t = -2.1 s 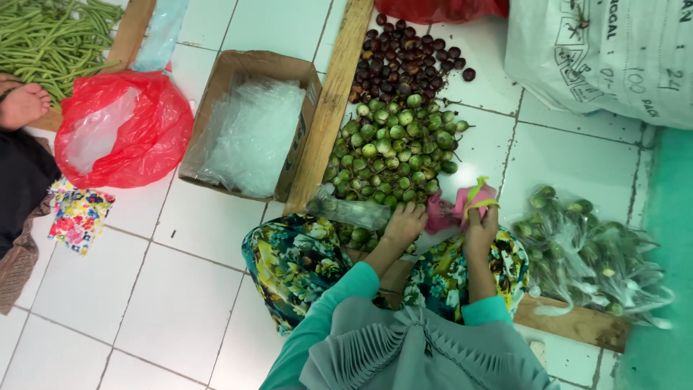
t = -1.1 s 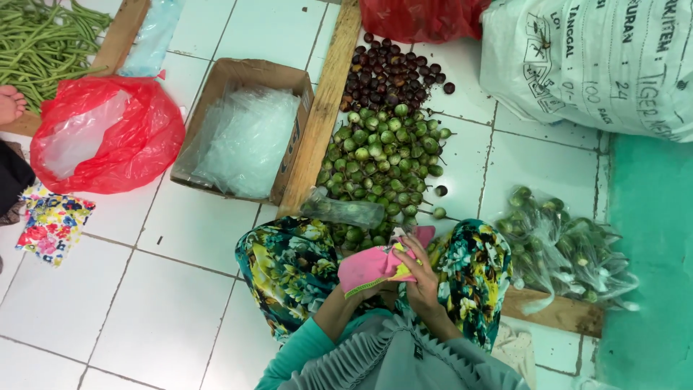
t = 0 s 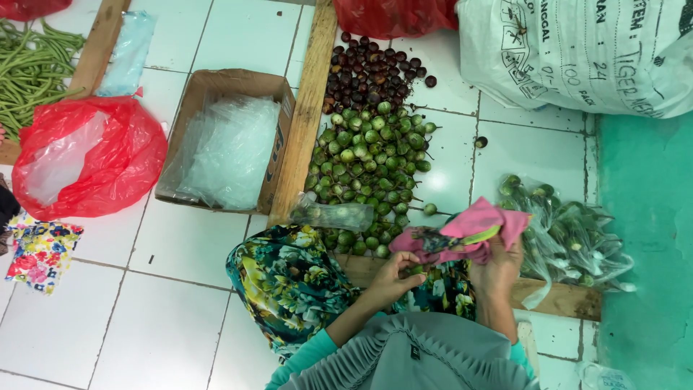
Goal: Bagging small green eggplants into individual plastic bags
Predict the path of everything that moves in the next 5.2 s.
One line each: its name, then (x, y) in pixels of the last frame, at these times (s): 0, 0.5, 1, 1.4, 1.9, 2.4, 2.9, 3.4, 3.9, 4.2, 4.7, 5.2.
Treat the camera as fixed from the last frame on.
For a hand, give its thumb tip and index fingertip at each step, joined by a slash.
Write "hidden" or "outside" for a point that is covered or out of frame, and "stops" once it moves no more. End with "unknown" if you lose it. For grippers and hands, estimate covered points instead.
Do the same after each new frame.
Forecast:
pink cloth with yellow-green trim: (466, 233) (490, 175) (436, 198) (432, 209) stops
small clear plastic bag: (334, 214) (334, 214) (334, 214) (334, 214) (334, 214) (312, 216) (289, 219) (311, 218) (339, 227) (347, 225) (353, 248) (359, 246)
small pale green eggplant: (410, 271) (398, 270) (387, 270) (376, 255) (353, 248) (325, 239) (290, 228) (324, 246) (349, 257) (362, 256) (367, 278) (366, 273)
left hand: (424, 276)/(416, 259) (407, 275)/(404, 260) (396, 273)/(393, 260) (386, 254)/(375, 246) (366, 232)/(351, 214) (340, 226)/(336, 227) (283, 210)/(286, 209) (347, 256)/(328, 207) (362, 266)/(351, 215) (367, 263)/(359, 229) (374, 291)/(379, 249) (380, 282)/(360, 265)
right hand: (497, 229)/(505, 219) (507, 164)/(515, 155) (423, 210)/(430, 214) (403, 226)/(397, 232) (384, 217)/(384, 215) (333, 209)/(331, 208) (299, 220)/(298, 220) (301, 222)/(292, 217) (338, 199)/(328, 201) (339, 203)/(328, 203) (345, 211)/(336, 212) (365, 222)/(353, 220)

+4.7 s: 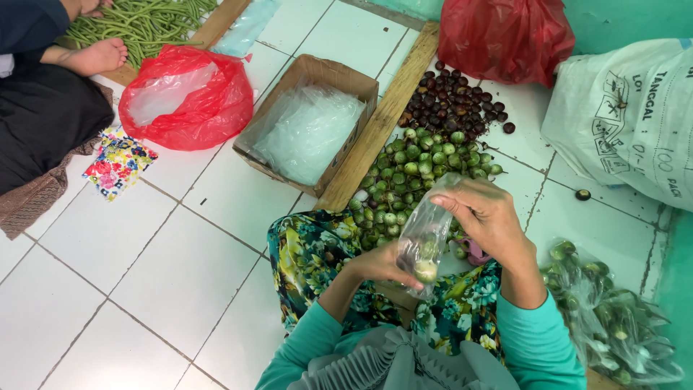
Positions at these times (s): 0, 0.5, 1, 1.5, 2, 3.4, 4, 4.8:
small clear plastic bag: (427, 234) (435, 230) (418, 245) (419, 235) (395, 248) (428, 285) (426, 273) (428, 275)
small pale green eggplant: (426, 270) (429, 263) (432, 272) (410, 274) hidden (387, 313) (395, 311) (393, 309)
left hand: (419, 289)/(435, 253) (433, 280)/(415, 259) (424, 270)/(425, 237) (414, 273)/(415, 268) (424, 280)/(423, 272) (422, 284)/(417, 303) (420, 282)/(426, 282) (414, 280)/(418, 294)
right hand: (437, 194)/(427, 193) (452, 210)/(443, 204) (411, 234)/(394, 230) (423, 201)/(416, 197) (387, 254)/(377, 252) (456, 262)/(456, 256) (437, 263)/(437, 260) (456, 260)/(457, 260)

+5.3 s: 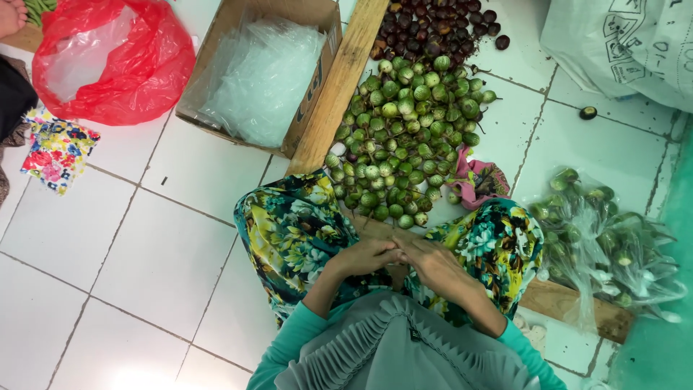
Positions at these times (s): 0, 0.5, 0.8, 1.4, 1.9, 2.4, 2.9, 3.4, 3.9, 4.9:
small clear plastic bag: (398, 256) (399, 236) (386, 224) (381, 225) (378, 224) (379, 226) (393, 219) (501, 220) (603, 280) (587, 231)
left hand: (404, 251)/(392, 265) (407, 238)/(408, 218) (386, 218)/(390, 204) (379, 228)/(375, 223) (378, 221)/(377, 221) (378, 222)/(379, 221) (391, 231)/(393, 214) (492, 245)/(516, 215) (575, 286)/(607, 273) (526, 253)/(540, 250)
right hand: (402, 255)/(399, 252) (399, 217)/(392, 212) (394, 218)/(392, 216) (382, 221)/(381, 217) (382, 222)/(380, 216) (387, 225)/(387, 203) (388, 217)/(391, 211) (506, 217)/(509, 206) (614, 278)/(618, 265) (571, 234)/(586, 224)

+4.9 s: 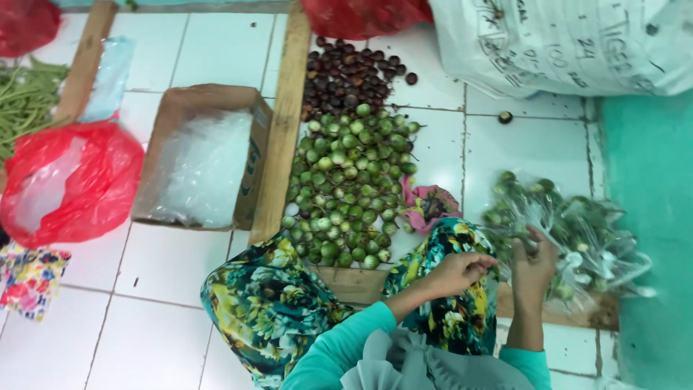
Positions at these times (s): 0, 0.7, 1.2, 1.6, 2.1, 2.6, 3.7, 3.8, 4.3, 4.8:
pink cloth with yellow-green trim: (430, 206) (430, 206) (430, 206) (430, 206) (420, 205) (414, 206) (452, 198) (449, 197) (420, 198) (402, 206)
small clear plastic bag: hidden hidden hidden (210, 169) (299, 213) (279, 212) (291, 215) stops
small round green eggplant: hidden hidden hidden hidden hidden hidden (409, 178) (410, 179) (388, 201) (376, 209)
left hand: (483, 270)/(496, 262) (257, 218)/(261, 211) (234, 180)/(234, 177) (205, 174)/(208, 171) (295, 232)/(296, 230) (323, 215)/(332, 209) (407, 181)/(410, 174) (407, 188)/(412, 172) (395, 209)/(384, 194) (398, 217)/(373, 189)
right hand: (519, 239)/(530, 226) (348, 234)/(341, 230) (350, 235)/(345, 230) (352, 234)/(346, 229) (411, 228)/(410, 213) (422, 206)/(419, 201) (475, 194)/(477, 194) (471, 192)/(473, 193) (425, 198)/(425, 186) (390, 202)/(391, 192)

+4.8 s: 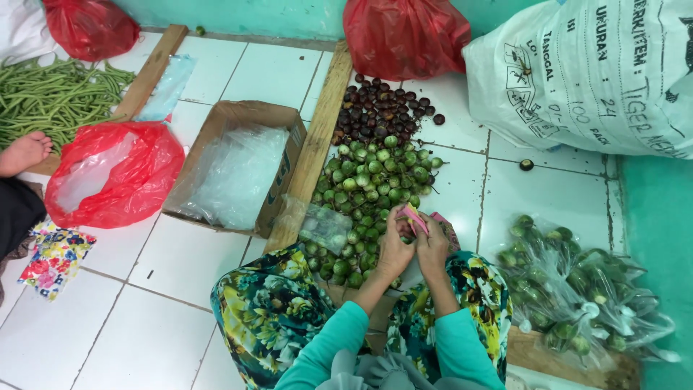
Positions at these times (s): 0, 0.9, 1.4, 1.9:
small round green eggplant: (404, 225) (397, 231) (381, 233) (375, 240)
left hand: (425, 235)/(403, 206) (398, 219)/(394, 219) (374, 221)/(374, 225) (369, 230)/(369, 228)
right hand: (417, 221)/(419, 212) (409, 231)/(408, 213) (450, 219)/(457, 211) (388, 235)/(385, 230)

